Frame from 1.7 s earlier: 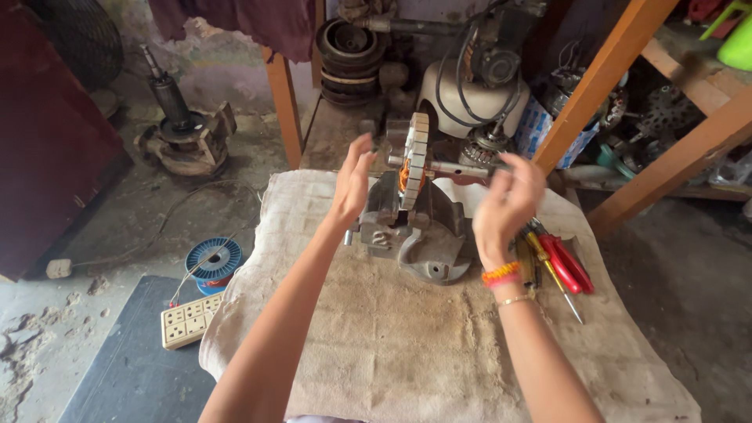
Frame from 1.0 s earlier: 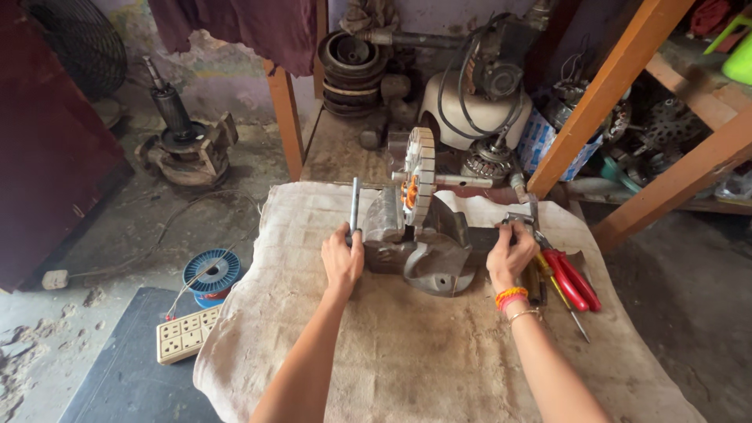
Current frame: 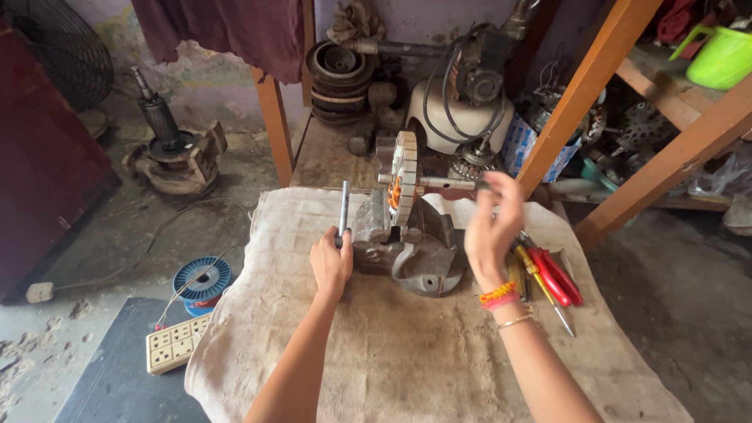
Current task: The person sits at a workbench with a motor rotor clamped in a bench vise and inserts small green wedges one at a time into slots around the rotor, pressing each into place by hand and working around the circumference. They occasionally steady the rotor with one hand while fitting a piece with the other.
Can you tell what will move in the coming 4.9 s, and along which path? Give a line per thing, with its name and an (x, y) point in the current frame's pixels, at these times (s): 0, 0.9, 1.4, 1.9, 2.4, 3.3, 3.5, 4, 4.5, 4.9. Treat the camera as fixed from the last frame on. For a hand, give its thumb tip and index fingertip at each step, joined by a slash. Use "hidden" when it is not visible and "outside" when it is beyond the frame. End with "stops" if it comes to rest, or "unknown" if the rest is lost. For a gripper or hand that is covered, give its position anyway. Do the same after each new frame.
thin copper winding wire: hidden (402, 207) (402, 202) (414, 209) (409, 207) (387, 195) (383, 192) (386, 190) (418, 183) (431, 222)
left hand: (347, 229)/(341, 234) (395, 217)/(392, 172) (392, 233)/(385, 181) (411, 225)/(420, 197) (400, 214)/(412, 204) (371, 183)/(372, 192) (352, 181)/(358, 187) (375, 168)/(373, 177) (386, 187)/(386, 168) (397, 230)/(416, 208)
right hand: (484, 195)/(485, 183) (421, 204)/(416, 186) (426, 200)/(419, 188) (427, 215)/(421, 205) (430, 219)/(407, 196) (445, 205)/(425, 191) (445, 204)/(427, 184) (395, 216)/(394, 198) (452, 185)/(444, 175) (461, 236)/(444, 224)

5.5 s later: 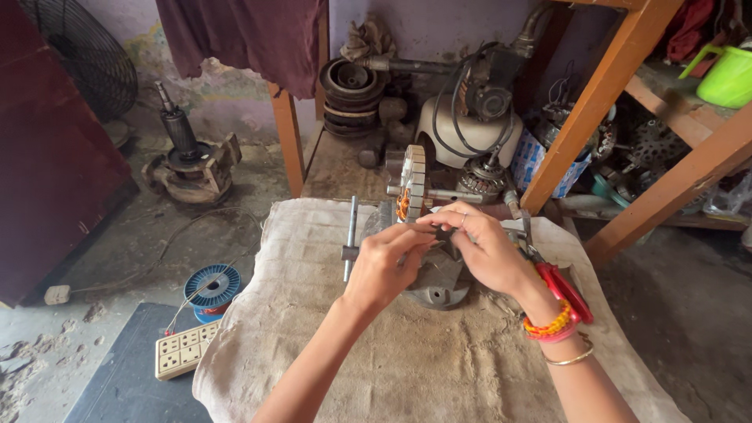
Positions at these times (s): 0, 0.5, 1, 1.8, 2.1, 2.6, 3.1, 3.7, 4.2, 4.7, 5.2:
thin copper winding wire: (428, 228) (399, 208) (402, 209) (438, 229) (461, 242) (432, 233) (400, 210) (417, 193) (427, 190) (445, 230) (431, 229)
left hand: (421, 248)/(428, 239) (379, 203)/(385, 205) (392, 193)/(394, 185) (390, 218)/(398, 198) (428, 255)/(450, 224) (422, 254)/(426, 248) (376, 212)/(379, 216) (400, 194)/(403, 198) (399, 187)/(399, 183) (417, 238)/(434, 222) (427, 241)/(431, 232)
right hand: (455, 233)/(425, 221) (461, 220)/(431, 199) (416, 228)/(403, 230) (476, 239)/(467, 239) (480, 254)/(470, 248) (459, 242)/(425, 225) (461, 229)/(429, 203) (441, 191)/(431, 182) (451, 188)/(450, 182) (463, 245)/(460, 219) (464, 229)/(454, 191)

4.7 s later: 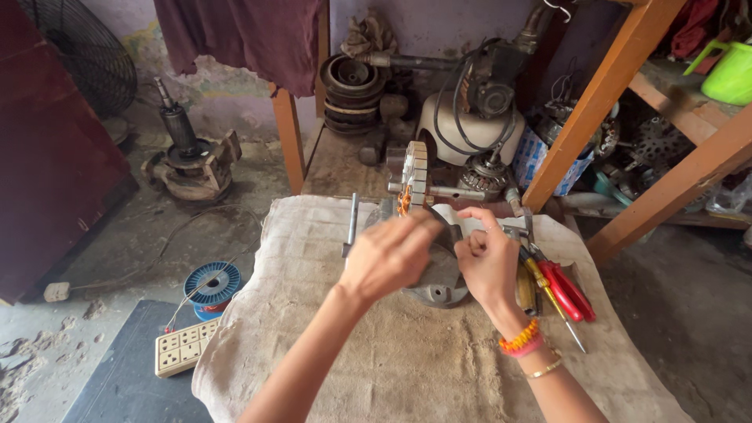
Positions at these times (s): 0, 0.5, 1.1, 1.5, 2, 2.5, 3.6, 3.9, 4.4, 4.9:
thin copper winding wire: (447, 228) (432, 227) (405, 209) (397, 201) (404, 198) (427, 184) (437, 237) (402, 209) (397, 203) (427, 184)
left hand: (418, 236)/(435, 220) (429, 239)/(432, 229) (383, 202)/(398, 206) (368, 195)/(381, 198) (394, 186)/(390, 174) (400, 184)/(397, 175) (426, 250)/(437, 240) (391, 206)/(398, 209) (382, 200)/(387, 198) (395, 182)/(391, 173)
right hand: (464, 243)/(461, 217) (465, 226)/(456, 188) (458, 224)/(435, 171) (444, 220)/(445, 181) (418, 216)/(421, 192) (449, 180)/(462, 166) (459, 242)/(441, 178) (467, 236)/(444, 177) (424, 232)/(436, 184) (456, 178)/(465, 158)

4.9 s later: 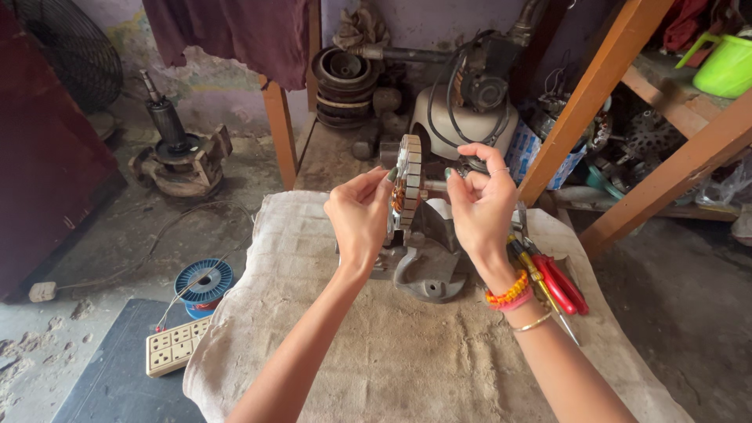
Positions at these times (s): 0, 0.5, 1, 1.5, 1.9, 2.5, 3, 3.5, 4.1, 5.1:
thin copper winding wire: (421, 179) (426, 196) (457, 232) (431, 227) (405, 199) (381, 188) (415, 171) (425, 183) (444, 226) (414, 223)
left hand: (388, 177)/(384, 167) (387, 189)/(387, 178) (429, 244)/(450, 221) (416, 259)/(432, 242) (392, 198)/(398, 200) (370, 187)/(370, 188) (390, 178)/(392, 176) (393, 178)/(393, 167) (422, 245)/(439, 218) (408, 229)/(416, 218)
right hand: (451, 172)/(460, 152) (466, 208)/(461, 181) (477, 262)/(473, 224) (444, 222)/(418, 184) (446, 211)/(437, 166) (441, 201)/(437, 157) (436, 170)/(450, 154) (459, 200)/(459, 185) (458, 259)/(458, 237) (423, 221)/(412, 192)

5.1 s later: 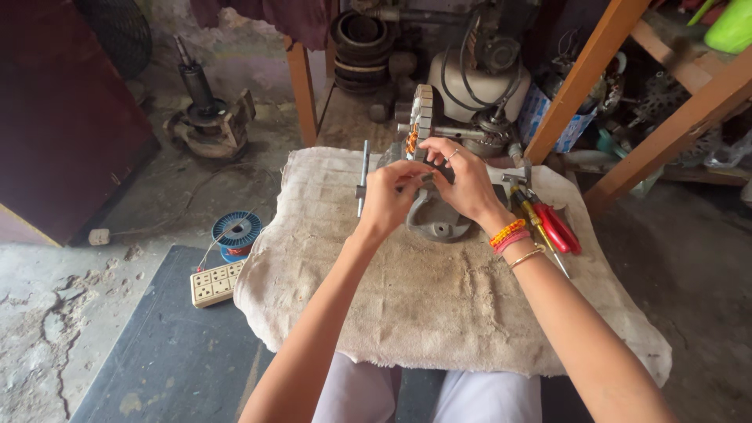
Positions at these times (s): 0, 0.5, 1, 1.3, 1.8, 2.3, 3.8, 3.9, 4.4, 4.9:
thin copper winding wire: (425, 173) (408, 145) (404, 139) (396, 138) (417, 127) (431, 145) (414, 148) (412, 147) (393, 135) (404, 132)
left hand: (420, 178)/(427, 168) (389, 144)/(394, 147) (380, 134)/(383, 137) (384, 132)/(385, 136) (403, 135)/(405, 122) (405, 147)/(409, 122) (393, 143)/(394, 152) (391, 142)/(393, 151) (364, 132)/(367, 139) (381, 128)/(385, 134)
right hand: (433, 171)/(424, 144) (443, 150)/(444, 120) (441, 149)/(439, 120) (447, 143)/(449, 114) (439, 120)/(450, 102) (464, 141)/(466, 125) (454, 157)/(444, 116) (453, 156)/(442, 116) (456, 150)/(447, 110) (447, 134)/(460, 113)

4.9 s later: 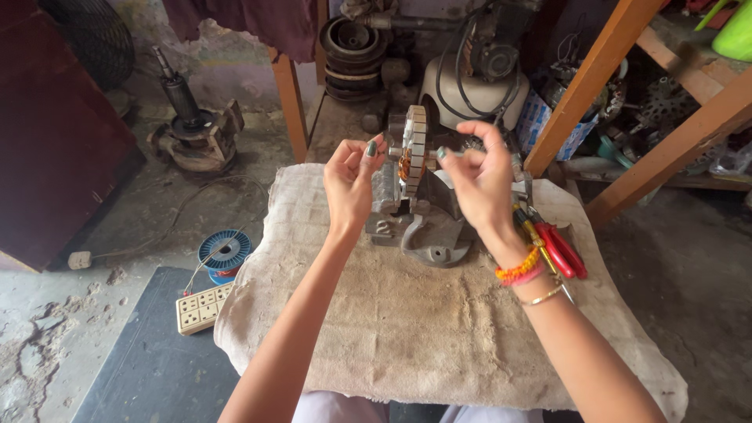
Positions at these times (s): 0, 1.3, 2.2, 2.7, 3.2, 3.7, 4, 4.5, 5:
thin copper winding wire: (397, 150) (452, 217) (403, 242) (408, 243) (408, 238) (404, 245) (404, 251) (414, 231) (402, 225)
left hand: (373, 146)/(377, 153) (434, 227)/(446, 206) (405, 255)/(408, 247) (410, 251)/(415, 254) (411, 241)/(410, 255) (404, 253)/(397, 263) (412, 264)/(395, 274) (419, 258)/(407, 272) (389, 250)/(391, 257)
right hand: (443, 154)/(456, 130) (458, 238)/(455, 215) (420, 219)/(433, 195) (415, 228)/(440, 195) (422, 225)/(442, 193) (417, 224)/(439, 194) (408, 207)/(425, 179) (421, 192)/(426, 168) (430, 173)/(428, 162)

